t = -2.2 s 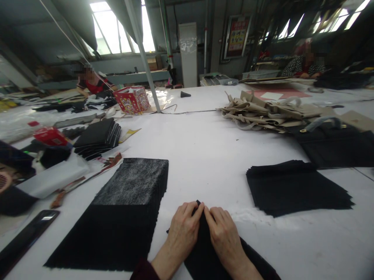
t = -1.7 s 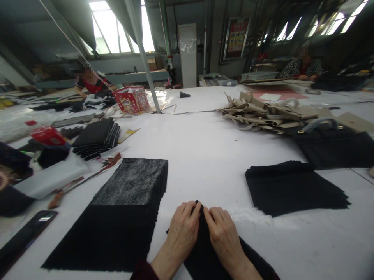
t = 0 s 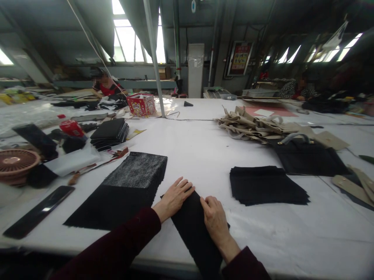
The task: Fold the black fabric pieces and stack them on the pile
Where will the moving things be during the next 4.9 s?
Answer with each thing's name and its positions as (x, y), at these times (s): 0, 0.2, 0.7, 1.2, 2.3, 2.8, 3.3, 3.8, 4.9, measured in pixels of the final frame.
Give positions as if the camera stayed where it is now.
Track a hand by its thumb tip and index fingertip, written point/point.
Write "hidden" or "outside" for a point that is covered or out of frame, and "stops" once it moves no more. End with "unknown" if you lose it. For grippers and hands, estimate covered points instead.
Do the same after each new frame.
black fabric piece: (195, 226) (195, 225) (196, 226) (198, 228) (201, 230) (202, 228) (199, 226) (195, 217) (260, 185)
left hand: (186, 196)/(196, 189) (187, 198)/(199, 191) (191, 203)/(203, 196) (195, 207)/(208, 202) (200, 215)/(223, 214) (202, 215)/(225, 217) (197, 212)/(213, 206) (184, 180)/(188, 176) (238, 172)/(241, 170)
right hand: (206, 205)/(200, 200) (208, 208)/(202, 203) (215, 215)/(208, 210) (221, 223)/(213, 215) (230, 233)/(222, 224) (248, 247)/(238, 241) (221, 228)/(215, 214) (224, 229)/(215, 214) (276, 173)/(268, 162)

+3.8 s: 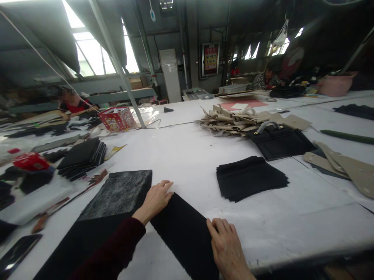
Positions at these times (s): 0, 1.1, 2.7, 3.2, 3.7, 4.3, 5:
black fabric piece: (184, 231) (244, 178) (247, 177) stops
black fabric piece: (82, 247) hidden (94, 252) outside (87, 252) (188, 242) (179, 241)
left hand: (169, 193)/(173, 186) (223, 170)/(224, 167) (109, 229)/(114, 227) outside (128, 233)/(132, 236) (172, 220)/(174, 214) (169, 208)/(174, 199)
right hand: (215, 234)/(205, 221) (256, 163)/(248, 154) (131, 229)/(118, 232) (136, 225)/(123, 227) (149, 209)/(148, 215) (180, 204)/(179, 203) (180, 207)/(174, 202)

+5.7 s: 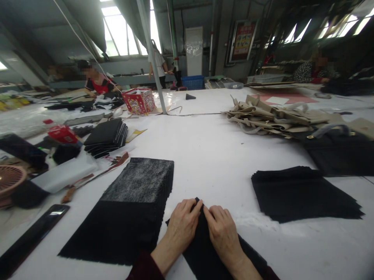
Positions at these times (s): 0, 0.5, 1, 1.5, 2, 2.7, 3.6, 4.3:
black fabric piece: (207, 255) (207, 254) (205, 245) (213, 258) (213, 257) (215, 263) (217, 264) (219, 263)
left hand: (196, 213)/(203, 202) (197, 212)/(202, 202) (192, 213)/(202, 205) (198, 207)/(202, 197) (196, 210)/(205, 201) (198, 219)/(212, 206) (205, 230)/(220, 216) (213, 237)/(229, 226)
right hand: (210, 216)/(204, 209) (210, 216)/(203, 209) (211, 217)/(204, 210) (211, 211)/(205, 204) (216, 214)/(208, 208) (226, 229)/(218, 219) (238, 242)/(227, 230) (247, 253)/(236, 239)

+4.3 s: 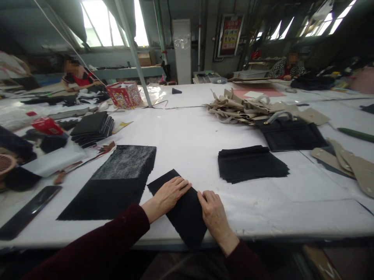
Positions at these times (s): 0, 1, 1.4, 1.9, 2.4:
left hand: (180, 194)/(193, 186) (186, 199)/(202, 193) (187, 201)/(207, 197) (186, 202)/(209, 199) (186, 203)/(210, 199)
right hand: (203, 200)/(197, 194) (209, 207)/(205, 198) (212, 209)/(207, 199) (219, 215)/(213, 206) (220, 211)/(214, 199)

